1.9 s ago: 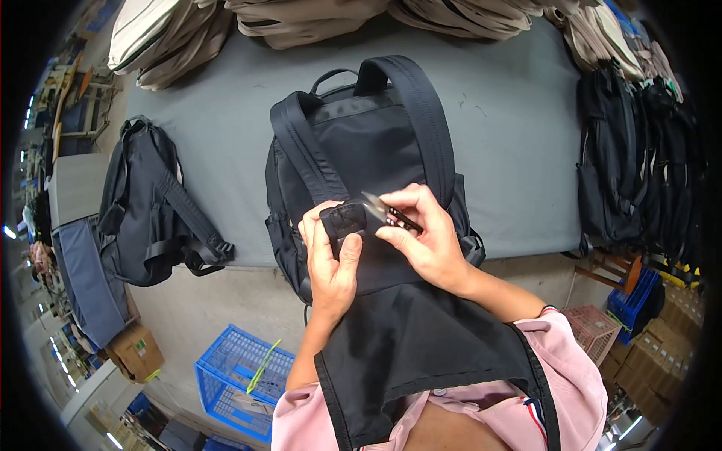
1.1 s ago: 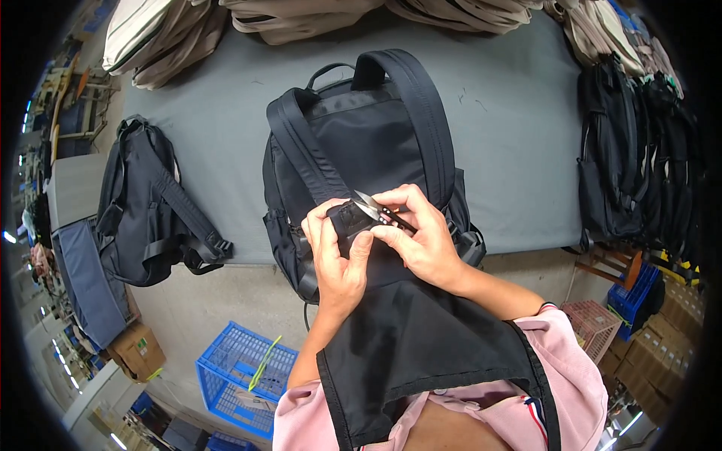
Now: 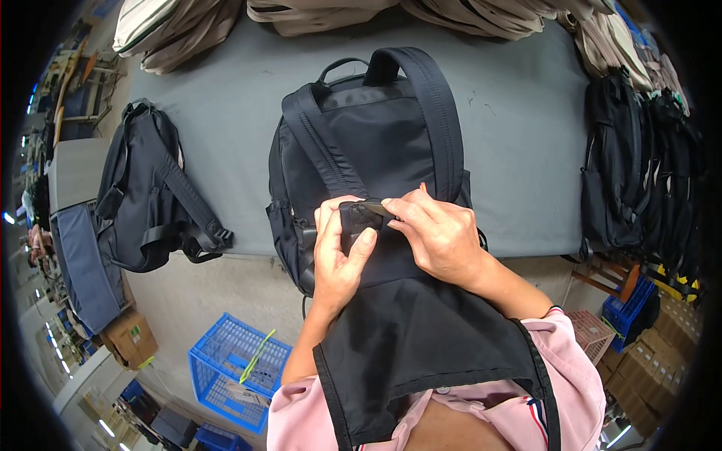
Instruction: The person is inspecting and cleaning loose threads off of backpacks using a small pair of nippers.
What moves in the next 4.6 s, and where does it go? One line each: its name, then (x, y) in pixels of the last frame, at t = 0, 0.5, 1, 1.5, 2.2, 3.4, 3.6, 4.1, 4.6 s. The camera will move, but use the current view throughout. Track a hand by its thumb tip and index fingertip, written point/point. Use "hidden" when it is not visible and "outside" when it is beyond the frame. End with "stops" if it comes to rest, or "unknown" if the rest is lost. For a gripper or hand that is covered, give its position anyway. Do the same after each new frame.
black backpack: (370, 167) (365, 181) (364, 190) (378, 198) (360, 204) (323, 196) (332, 189) stops
small thread nippers with orange cord: (385, 211) (414, 206) (374, 190) (410, 207) (378, 237) (349, 225) (336, 220) (329, 233) (335, 247)
left hand: (375, 230)/(367, 208) (298, 226)/(315, 217) (358, 268)/(368, 247) (368, 260)/(353, 233) (350, 275)/(342, 227) (304, 244)/(304, 243) (311, 199)/(314, 204) (314, 255)/(313, 242) (317, 259)/(315, 244)
right hand: (397, 221)/(394, 202) (386, 214)/(385, 196) (344, 211)/(355, 194) (385, 209)/(382, 203) (374, 241)/(377, 228) (322, 223)/(317, 219) (314, 231)/(325, 216) (323, 244)/(330, 223) (339, 252)/(334, 242)

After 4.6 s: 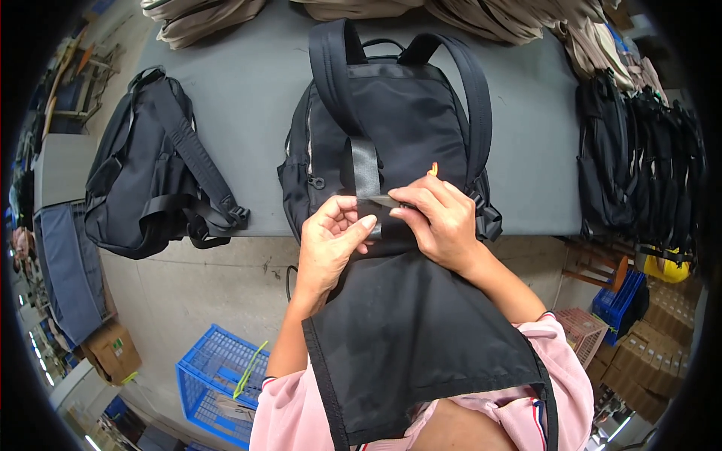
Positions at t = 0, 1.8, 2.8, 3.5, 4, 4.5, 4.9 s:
black backpack: (386, 147) (386, 144) (381, 170) (408, 170) (435, 158) (428, 153) (425, 153)
small thread nippers with orange cord: (394, 203) (416, 193) (373, 270) (435, 198) (463, 205) (448, 237) (444, 237)
left hand: (372, 218)/(367, 204) (382, 201)/(384, 198) (316, 216)/(330, 225) (379, 220)/(388, 222) (393, 213)/(406, 197) (395, 206)/(404, 198) (400, 206)/(405, 206)
right hand: (395, 210)/(396, 195) (416, 201)/(421, 185) (378, 264)/(364, 247) (409, 204)/(415, 214) (440, 207)/(448, 203) (452, 246)/(452, 227) (448, 247)/(450, 229)

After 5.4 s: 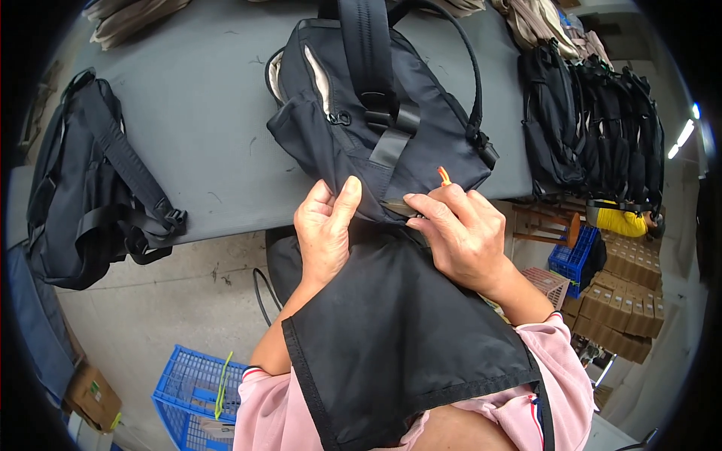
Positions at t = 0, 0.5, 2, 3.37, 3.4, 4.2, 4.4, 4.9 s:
black backpack: (376, 117) (373, 118) (434, 116) (444, 113) stops
small thread nippers with orange cord: (407, 210) (404, 207) (474, 210) (491, 196) (491, 196) (493, 195) (493, 195) (486, 195)
left hand: (352, 178)/(335, 210) (349, 174)/(350, 187) (434, 187)/(449, 185) (454, 193)/(463, 190) (454, 193)/(463, 190) (453, 193)/(457, 193) stops
right hand: (415, 220)/(417, 197) (408, 217)/(409, 198) (465, 206)/(477, 197) (493, 211)/(502, 190) (493, 211)/(502, 190) (497, 207)/(503, 187) (501, 203)/(504, 191) (489, 206)/(497, 185)

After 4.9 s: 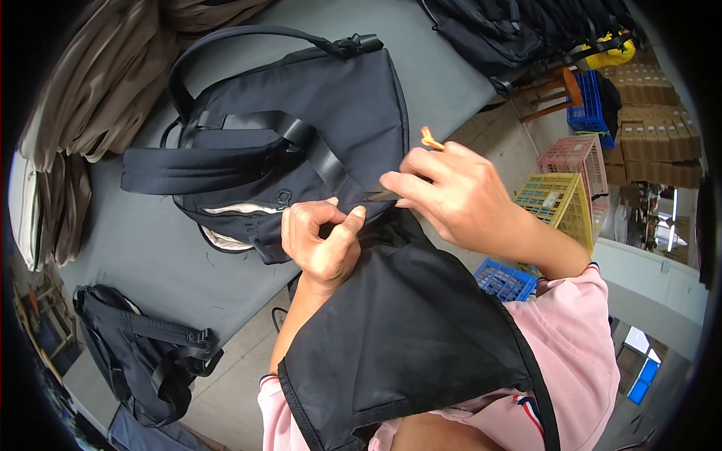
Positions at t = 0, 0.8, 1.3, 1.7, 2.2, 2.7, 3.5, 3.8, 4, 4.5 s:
black backpack: (293, 145) (293, 143) (291, 138) (289, 137) (289, 138) (282, 133) (286, 141) (278, 141) (282, 138) (291, 130)
small thread nippers with orange cord: (391, 196) (378, 179) (415, 183) (403, 180) (401, 182) (396, 180) (387, 105) (380, 110) (375, 107) (393, 102)
left hand: (361, 208)/(358, 215) (360, 204)/(354, 211) (360, 199)/(354, 210) (359, 197)/(353, 208) (359, 197)/(352, 208) (345, 208)/(341, 210) (353, 72)/(324, 70) (341, 81)/(320, 81) (343, 82)/(328, 89) (345, 85)/(341, 104)
right hand: (406, 201)/(395, 179) (379, 186)/(383, 177) (420, 191)/(419, 171) (414, 189)/(411, 171) (414, 187)/(407, 171) (401, 187)/(397, 165) (365, 110)/(374, 86) (357, 117)/(363, 91) (356, 113)/(363, 96) (386, 112)/(379, 88)

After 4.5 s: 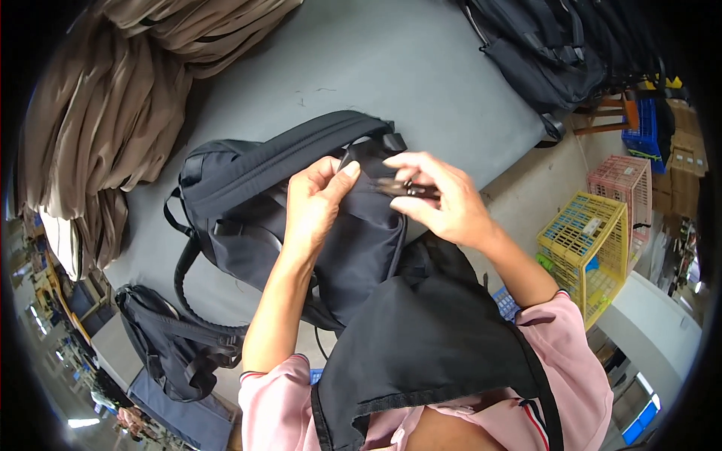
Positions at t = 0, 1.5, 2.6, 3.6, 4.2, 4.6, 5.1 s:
small thread nippers with orange cord: (406, 188) (427, 172) (422, 177) (413, 177) (405, 171) (413, 169) (382, 169)
left hand: (355, 161)/(350, 185) (366, 162)/(361, 179) (359, 155)/(354, 172) (357, 154)/(352, 172) (358, 153)/(353, 170) (354, 153)/(351, 169) (353, 149)/(349, 166)
right hand: (397, 200)/(393, 169) (426, 186)/(412, 162) (427, 183)/(421, 167) (419, 185)/(410, 169) (414, 174)/(399, 161) (412, 181)/(402, 165) (377, 182)/(377, 162)

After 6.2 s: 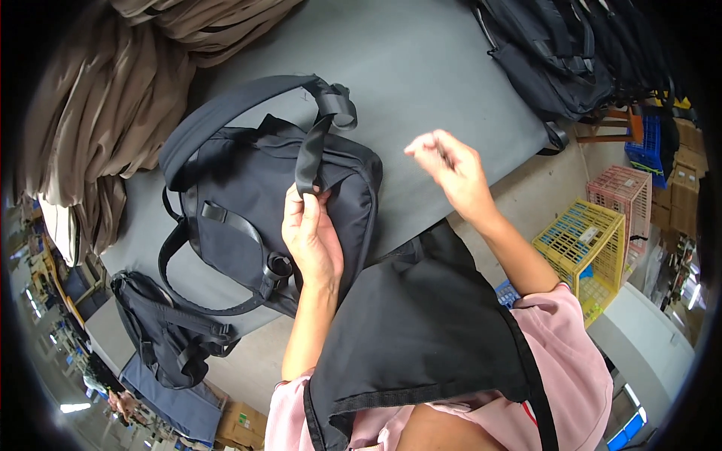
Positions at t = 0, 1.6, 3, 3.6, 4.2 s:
black backpack: (276, 212) (249, 260) (268, 234) (258, 234) (257, 231)
small thread nippers with orange cord: (438, 152) (326, 248) (300, 197) (349, 199) (347, 213)
left hand: (310, 194)/(312, 185) (293, 275)/(314, 252) (381, 278)/(364, 238) (323, 259)/(313, 236) (332, 255)/(319, 232)
right hand: (412, 155)/(407, 147) (338, 252)/(326, 236) (299, 221)/(307, 207) (337, 215)/(335, 193) (353, 218)/(340, 205)

